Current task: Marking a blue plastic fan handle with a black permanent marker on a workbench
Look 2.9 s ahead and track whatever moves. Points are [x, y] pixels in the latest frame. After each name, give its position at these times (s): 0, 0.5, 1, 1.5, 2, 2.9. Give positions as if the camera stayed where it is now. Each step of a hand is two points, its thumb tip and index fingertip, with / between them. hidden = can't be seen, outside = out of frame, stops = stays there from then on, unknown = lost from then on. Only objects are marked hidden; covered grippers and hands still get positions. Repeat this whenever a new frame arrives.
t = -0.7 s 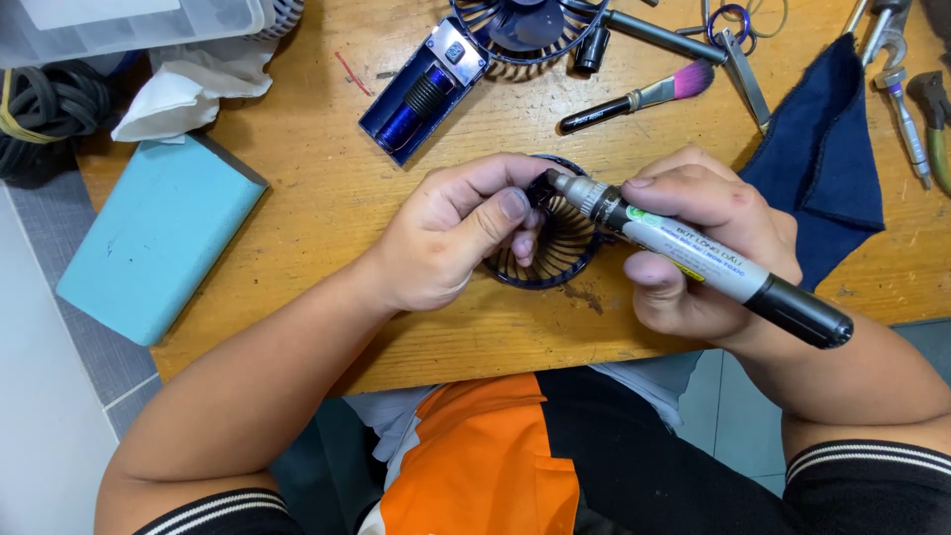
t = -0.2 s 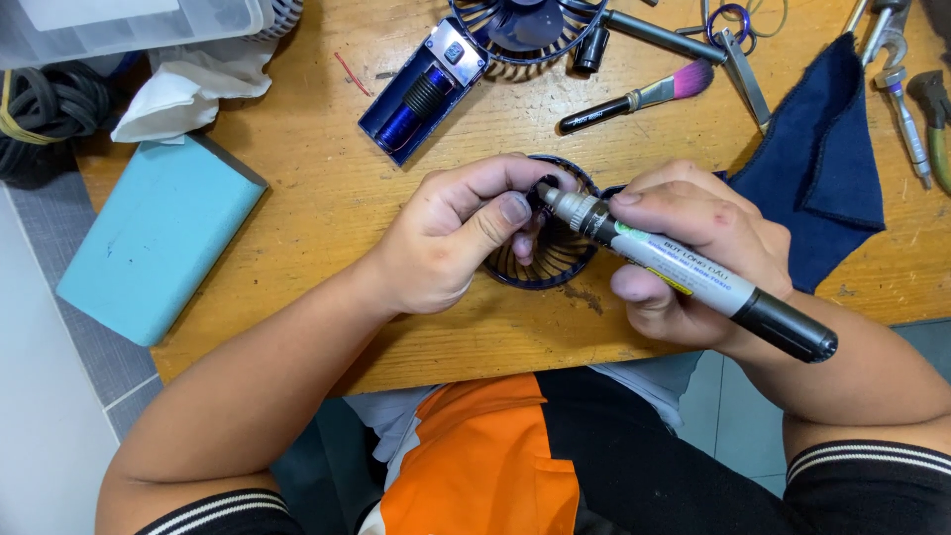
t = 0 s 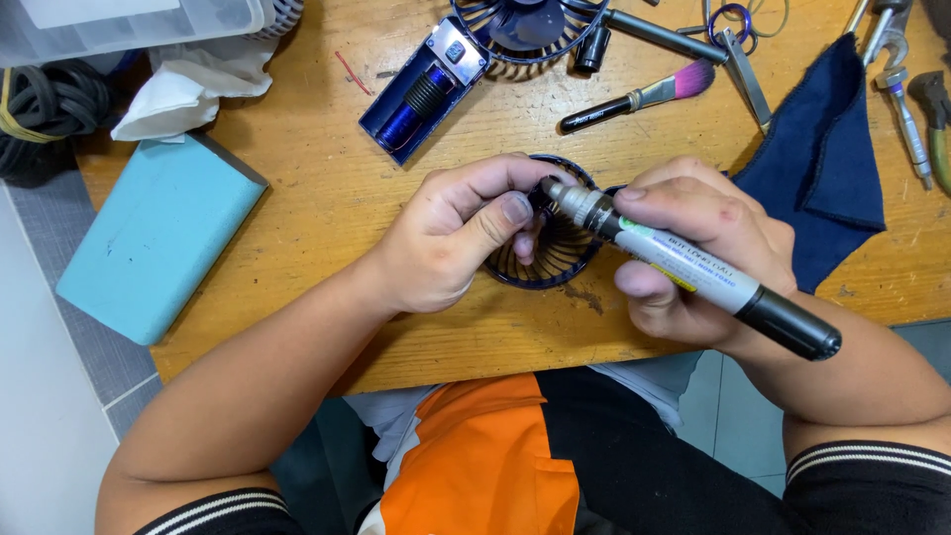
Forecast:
black permanent marker with grey label: [692, 267] [694, 266] [696, 264] [627, 214] [659, 214] [701, 269]
small dark blue cylindrical fan handle piece: [544, 193] [546, 196] [546, 196] [553, 220] [550, 208] [545, 191]
left hand: [526, 205]/[568, 185] [528, 207]/[566, 186] [528, 206]/[565, 190] [534, 219]/[560, 241] [540, 226]/[581, 211] [536, 213]/[567, 196]
right hand: [627, 282]/[629, 200] [632, 276]/[627, 198] [637, 277]/[629, 197] [552, 247]/[597, 213] [593, 256]/[630, 191] [624, 281]/[622, 204]

